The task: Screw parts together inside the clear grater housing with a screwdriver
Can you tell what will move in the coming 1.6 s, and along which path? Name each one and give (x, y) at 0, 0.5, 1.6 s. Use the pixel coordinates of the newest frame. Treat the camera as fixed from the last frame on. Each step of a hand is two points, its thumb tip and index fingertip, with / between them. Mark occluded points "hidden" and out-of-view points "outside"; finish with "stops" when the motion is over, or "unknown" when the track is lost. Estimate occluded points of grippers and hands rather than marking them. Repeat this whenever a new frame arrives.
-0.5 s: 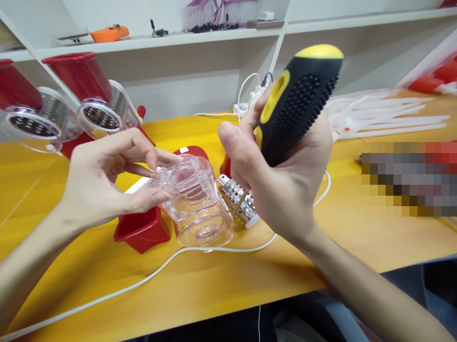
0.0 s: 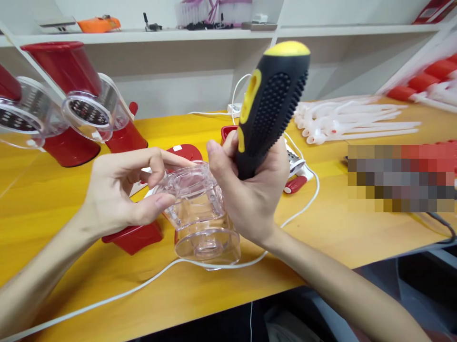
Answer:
clear plastic grater housing: (200, 213) (199, 202) (188, 196)
black and yellow screwdriver: (261, 133) (286, 140) (274, 143)
left hand: (175, 195)/(144, 195) (189, 195)/(157, 175) (174, 218)/(175, 167)
right hand: (209, 145)/(228, 148) (228, 141)/(249, 154) (217, 145)/(224, 157)

